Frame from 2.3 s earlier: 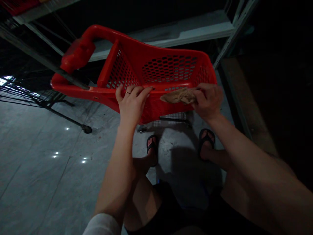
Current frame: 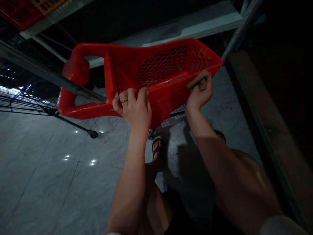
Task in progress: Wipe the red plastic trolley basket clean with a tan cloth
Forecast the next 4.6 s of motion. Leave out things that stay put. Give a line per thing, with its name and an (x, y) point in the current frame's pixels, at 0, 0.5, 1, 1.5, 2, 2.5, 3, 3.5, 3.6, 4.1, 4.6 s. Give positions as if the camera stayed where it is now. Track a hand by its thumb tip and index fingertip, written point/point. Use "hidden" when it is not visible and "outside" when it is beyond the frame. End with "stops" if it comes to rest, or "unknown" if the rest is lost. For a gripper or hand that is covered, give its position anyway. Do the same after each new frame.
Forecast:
red plastic shopping trolley: (147, 78) (136, 83) (134, 84) (134, 82) (131, 85) (130, 85) (129, 86) (129, 85) (127, 86) (132, 85) (129, 86)
tan cloth: (199, 80) (173, 94) (178, 92) (176, 90) (201, 73) (169, 96) (194, 80) (163, 108) (162, 110) (188, 86) (160, 113)
left hand: (145, 95)/(148, 92) (142, 96)/(145, 93) (142, 96)/(145, 93) (142, 93)/(144, 94) (143, 97)/(144, 93) (139, 96)/(141, 93) (138, 97)/(140, 93) (138, 96)/(141, 94) (138, 97)/(141, 94) (144, 98)/(144, 94) (140, 96)/(141, 94)
right hand: (197, 85)/(203, 72) (175, 93)/(176, 86) (183, 91)/(188, 83) (168, 101)/(179, 84) (195, 79)/(200, 68) (165, 103)/(166, 95) (190, 85)/(195, 76) (160, 113)/(162, 107) (159, 114)/(160, 107) (182, 91)/(188, 83) (159, 115)/(160, 108)

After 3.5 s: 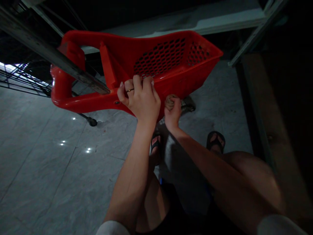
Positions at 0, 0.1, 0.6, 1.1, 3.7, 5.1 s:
red plastic shopping trolley: (142, 70) (140, 71) (145, 71) (141, 71) (141, 74) (132, 82)
tan cloth: (170, 102) (169, 103) (200, 81) (166, 107) (197, 90) (186, 95)
left hand: (151, 84)/(153, 82) (150, 84)/(153, 83) (156, 87)/(155, 83) (152, 83)/(152, 82) (149, 91)/(152, 84) (141, 95)/(141, 95)
right hand: (167, 107)/(169, 100) (165, 107)/(168, 100) (193, 86)/(201, 78) (166, 108)/(167, 101) (208, 76)/(209, 79) (185, 98)/(187, 93)

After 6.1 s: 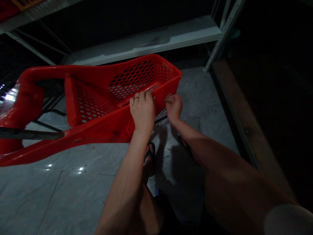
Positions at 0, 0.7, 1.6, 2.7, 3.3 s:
red plastic shopping trolley: (108, 104) (102, 107) stops
tan cloth: (169, 99) (168, 99) (161, 110) (161, 109) hidden
left hand: (150, 96)/(152, 93) (146, 93)/(147, 98) stops
right hand: (167, 102)/(168, 99) (166, 100)/(165, 98) (163, 109)/(162, 106) (160, 112)/(159, 109) (152, 117)/(150, 120)

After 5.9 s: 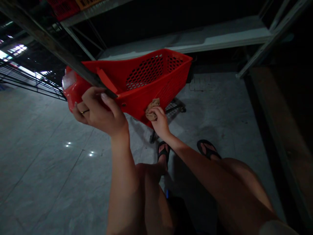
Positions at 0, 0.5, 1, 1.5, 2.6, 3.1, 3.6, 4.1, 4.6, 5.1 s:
red plastic shopping trolley: (134, 84) (135, 73) (137, 78) (152, 74) (198, 67) (205, 71) (206, 73) (203, 63) (186, 70) (212, 56)
tan cloth: (153, 110) (166, 100) (135, 108) (179, 92) (189, 103) (191, 104) (194, 104) (197, 104) (238, 116) (219, 97)
left hand: (104, 96)/(106, 91) (144, 93)/(145, 82) (108, 88)/(117, 105) (166, 86)/(164, 101) (171, 84)/(172, 94) (164, 77)/(167, 89) (162, 78)/(166, 91) (195, 86)/(189, 94) (154, 83)/(163, 78) (191, 83)/(199, 69)
right hand: (151, 117)/(148, 114) (166, 108)/(160, 95) (144, 120)/(123, 99) (174, 93)/(173, 76) (182, 113)/(191, 91) unknown

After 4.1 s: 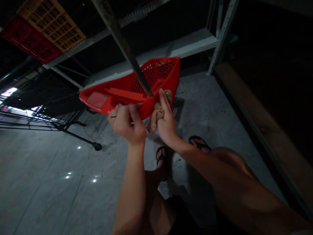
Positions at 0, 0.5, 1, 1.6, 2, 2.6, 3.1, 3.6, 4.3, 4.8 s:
red plastic shopping trolley: (137, 90) (133, 94) (147, 82) (158, 82) (161, 84) (164, 80) (167, 82) (162, 80) (163, 82) (165, 82)
tan cloth: (159, 111) (164, 118) (156, 107) (201, 79) (176, 101) (171, 93) (209, 76) (173, 95) (181, 84) (232, 68)
left hand: (132, 106)/(141, 108) (111, 108)/(122, 101) (140, 101)/(145, 90) (132, 82)/(136, 88) (133, 86)/(139, 92) (147, 88)/(150, 92) (145, 89)/(149, 92) (141, 90)/(147, 93) (144, 91)/(148, 93) (152, 90)/(155, 92)
right hand: (157, 117)/(158, 90) (161, 119)/(152, 97) (161, 111)/(146, 95) (204, 73)/(193, 66) (181, 92)/(166, 71) (180, 88)/(162, 69) (211, 72)/(206, 58) (175, 88)/(164, 79) (183, 93)/(176, 80) (239, 62)/(230, 48)

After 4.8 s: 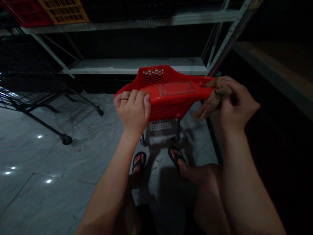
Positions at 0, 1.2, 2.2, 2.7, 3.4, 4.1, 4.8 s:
red plastic shopping trolley: (160, 91) (166, 85) (162, 89) (176, 86) (173, 90) (168, 89) (168, 91)
tan cloth: (214, 97) (178, 87) (138, 98) (174, 107) (155, 106) (169, 111) (144, 98)
left hand: (147, 95)/(149, 98) (174, 103)/(177, 92) (128, 94)/(131, 89) (164, 105)/(164, 100) (150, 95)/(147, 102) (163, 120)/(167, 111) (149, 123)/(150, 113)
right hand: (220, 94)/(216, 81) (186, 96)/(180, 76) (170, 95)/(166, 82) (202, 83)/(192, 76) (196, 84)/(184, 80) (196, 84)/(184, 78) (194, 83)/(182, 77)

